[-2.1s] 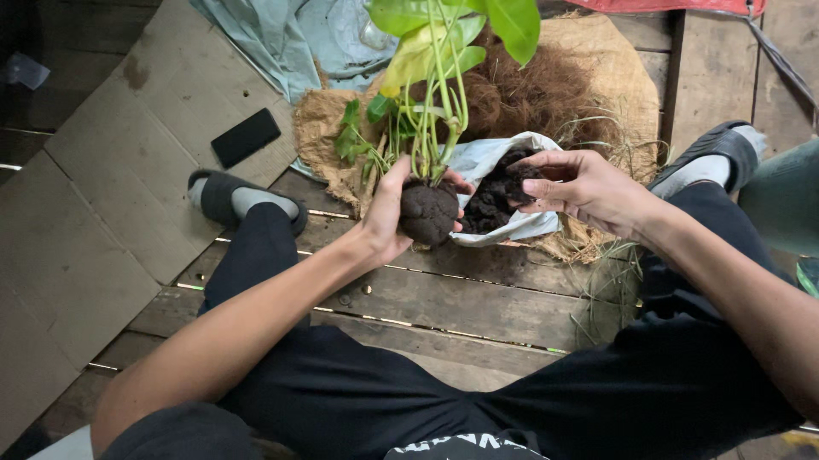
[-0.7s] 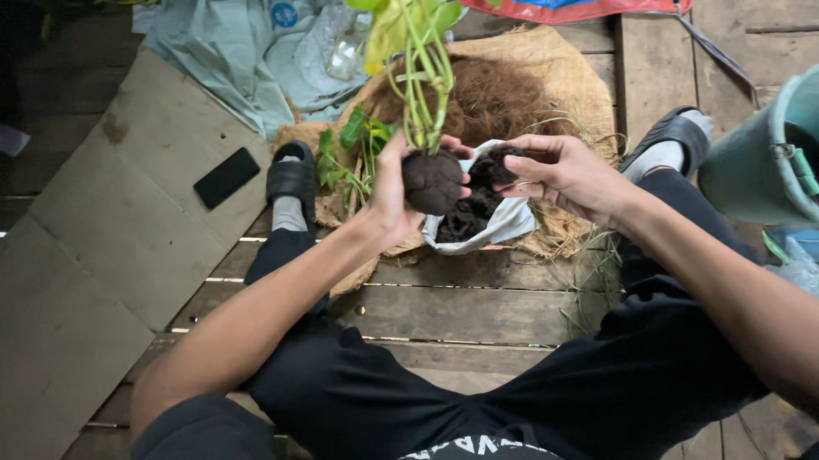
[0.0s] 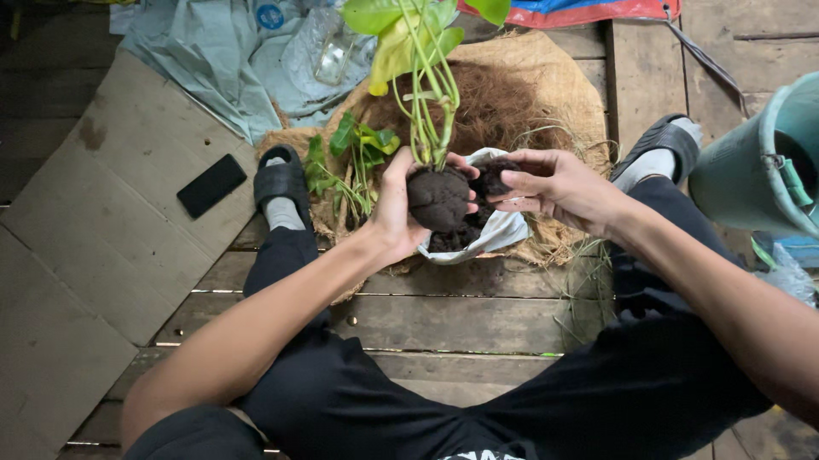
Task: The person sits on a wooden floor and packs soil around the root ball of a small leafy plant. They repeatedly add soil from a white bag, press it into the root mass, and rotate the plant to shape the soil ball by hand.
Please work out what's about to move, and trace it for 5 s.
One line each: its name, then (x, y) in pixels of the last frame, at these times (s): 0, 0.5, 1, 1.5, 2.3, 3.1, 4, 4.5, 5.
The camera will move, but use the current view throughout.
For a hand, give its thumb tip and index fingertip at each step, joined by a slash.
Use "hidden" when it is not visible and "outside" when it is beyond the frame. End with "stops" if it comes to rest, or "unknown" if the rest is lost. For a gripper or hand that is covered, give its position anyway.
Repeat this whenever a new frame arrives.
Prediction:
leafy plant with soil root ball: (438, 192) (449, 184) (449, 189) (450, 195) (450, 196) (444, 193) (460, 189) (454, 197) (455, 200)
dark soil clump: (496, 178) (512, 142) hidden hidden hidden hidden hidden hidden hidden
left hand: (419, 140)/(461, 163) (429, 144)/(469, 156) (430, 139)/(473, 155) (435, 145)/(473, 158) (434, 141)/(472, 161) (427, 133)/(466, 156) (441, 126)/(487, 148) (439, 139)/(480, 165) (447, 141)/(480, 171)
right hand: (507, 174)/(489, 166) (538, 140)/(519, 119) (486, 200)/(470, 164) (494, 206)/(477, 173) (492, 203)/(471, 181) (482, 219)/(464, 191) (489, 214)/(477, 170) (491, 214)/(492, 152) (484, 215)/(501, 160)

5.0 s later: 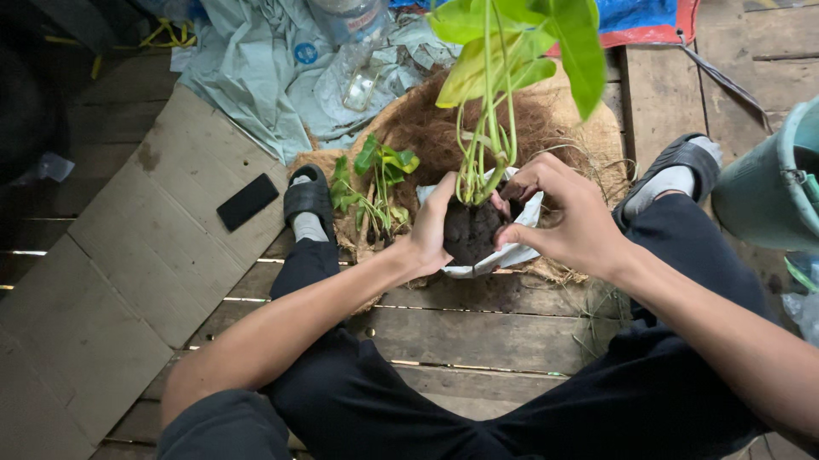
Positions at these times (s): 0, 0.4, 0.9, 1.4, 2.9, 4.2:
left hand: (463, 171)/(495, 198) (447, 166)/(479, 166) (448, 170)/(478, 175) (443, 170)/(479, 175) (440, 169)/(475, 176) (445, 155)/(486, 168)
right hand: (498, 240)/(515, 188) (494, 230)/(498, 188) (495, 229)/(500, 191) (499, 227)/(493, 190) (495, 244)/(481, 205) (495, 231)/(487, 188)

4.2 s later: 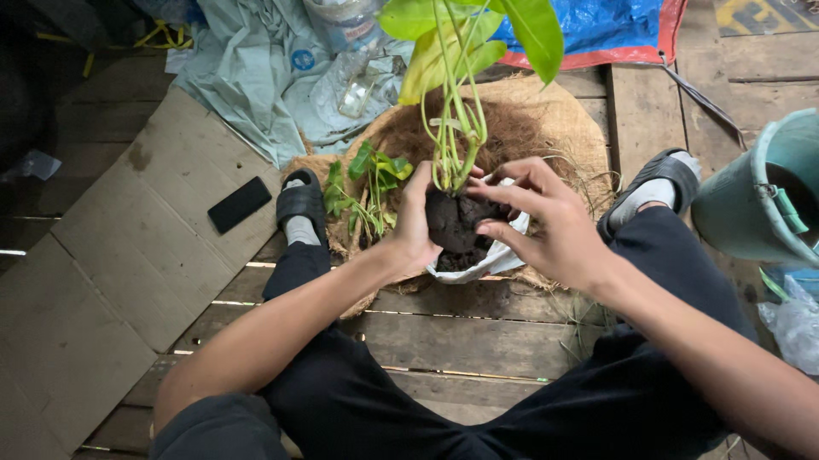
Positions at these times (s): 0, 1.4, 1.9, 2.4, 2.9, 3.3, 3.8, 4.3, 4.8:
leafy plant with soil root ball: (454, 213) (447, 201) (447, 206) (464, 227) (468, 228) (467, 229) (468, 228) (470, 231) (474, 232)
left hand: (435, 159)/(474, 173) (413, 147)/(464, 168) (422, 149)/(461, 179) (454, 168)/(485, 202) (460, 171)/(502, 196) (461, 171)/(504, 191) (455, 171)/(498, 194) (455, 169)/(498, 196) (458, 176)/(498, 197)
right hand: (482, 234)/(475, 191) (496, 231)/(483, 206) (497, 225)/(485, 201) (489, 240)/(492, 188) (501, 227)/(486, 180) (501, 230)/(479, 177) (489, 246)/(475, 185) (488, 232)/(474, 177) (486, 226)/(475, 174)

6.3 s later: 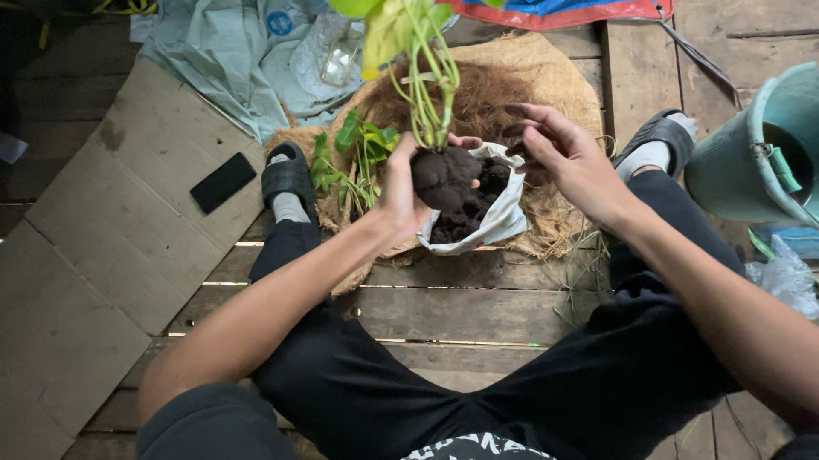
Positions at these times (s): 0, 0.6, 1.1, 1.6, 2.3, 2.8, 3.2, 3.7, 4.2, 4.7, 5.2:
leafy plant with soil root ball: (443, 170) (424, 164) (423, 170) (415, 167) (412, 161) (414, 165) (410, 164) (418, 165) (440, 182) (440, 183) (433, 164)
small dark soil clump: hidden hidden hidden hidden hidden hidden hidden (508, 143) (506, 149) (508, 154) (495, 165)
left hand: (421, 129)/(455, 144) (394, 118)/(437, 138) (396, 121)/(437, 145) (391, 122)/(429, 144) (388, 115)/(425, 137) (390, 118)/(428, 139) (378, 114)/(421, 134) (389, 119)/(429, 134) (418, 125)/(463, 148) (421, 125)/(464, 145) (397, 108)/(448, 129)
right hand: (524, 132)/(510, 111) (486, 204)/(485, 189) (484, 196)/(485, 185) (498, 182)/(492, 176) (472, 205)/(478, 190) (481, 213)/(483, 201) (478, 197)/(478, 187) (533, 144)/(511, 133) (527, 161)/(508, 130) (518, 175)/(507, 148) (500, 193)/(500, 149)

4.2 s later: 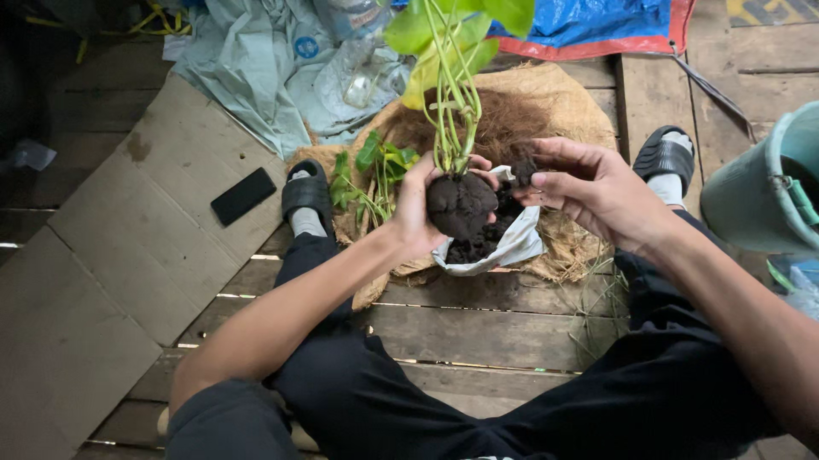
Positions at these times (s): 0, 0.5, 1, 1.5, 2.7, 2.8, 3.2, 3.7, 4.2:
leafy plant with soil root ball: (459, 198) (459, 199) (454, 181) (462, 179) (468, 201) (467, 199) stops
small dark soil clump: (523, 170) (526, 174) (514, 183) hidden hidden hidden hidden hidden hidden
left hand: (441, 145)/(483, 167) (444, 144)/(483, 164) (422, 128)/(470, 149) (423, 127)/(471, 146) (453, 151)/(487, 183) (446, 147)/(479, 173) stops
right hand: (544, 182)/(525, 152) (536, 194)/(525, 168) (518, 210)/(519, 169) (503, 213)/(506, 186) (502, 225)/(522, 158) (500, 224)/(513, 160) (501, 230)/(489, 189) (496, 231)/(484, 189) (497, 235)/(475, 188)

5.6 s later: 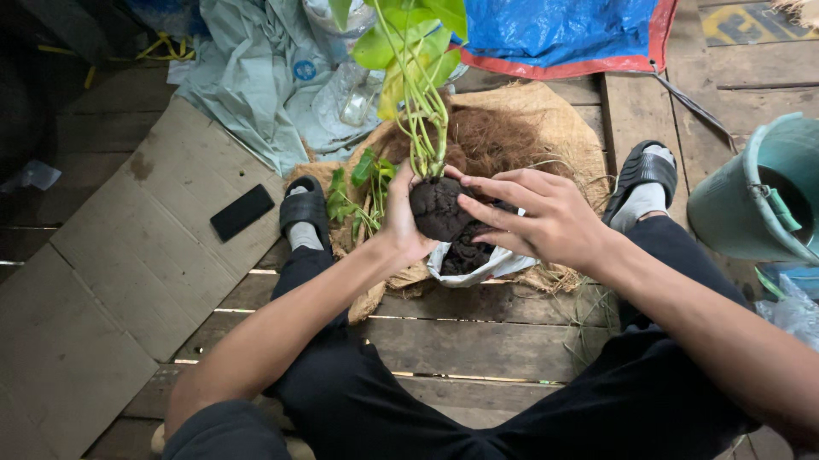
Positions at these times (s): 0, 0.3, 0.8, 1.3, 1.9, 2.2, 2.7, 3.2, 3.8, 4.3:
leafy plant with soil root ball: (442, 201) (440, 198) (441, 191) (454, 168) (525, 116) (493, 176) (522, 200) (517, 208) (515, 213) (515, 218)
left hand: (414, 151)/(456, 173) (412, 150)/(456, 174) (408, 149)/(454, 166) (420, 149)/(448, 142) (467, 114)/(495, 89) (457, 168)/(484, 146) (485, 193)/(503, 180) (457, 199)/(486, 171) (461, 207)/(474, 166) (455, 200)/(463, 172)
right hand: (481, 240)/(461, 200) (473, 238)/(457, 198) (476, 228)/(464, 184) (468, 190)/(469, 144) (545, 146)/(552, 92) (506, 207)/(517, 149) (497, 209)/(490, 177) (495, 208)/(491, 201) (496, 203)/(489, 199) (487, 216)/(486, 208)

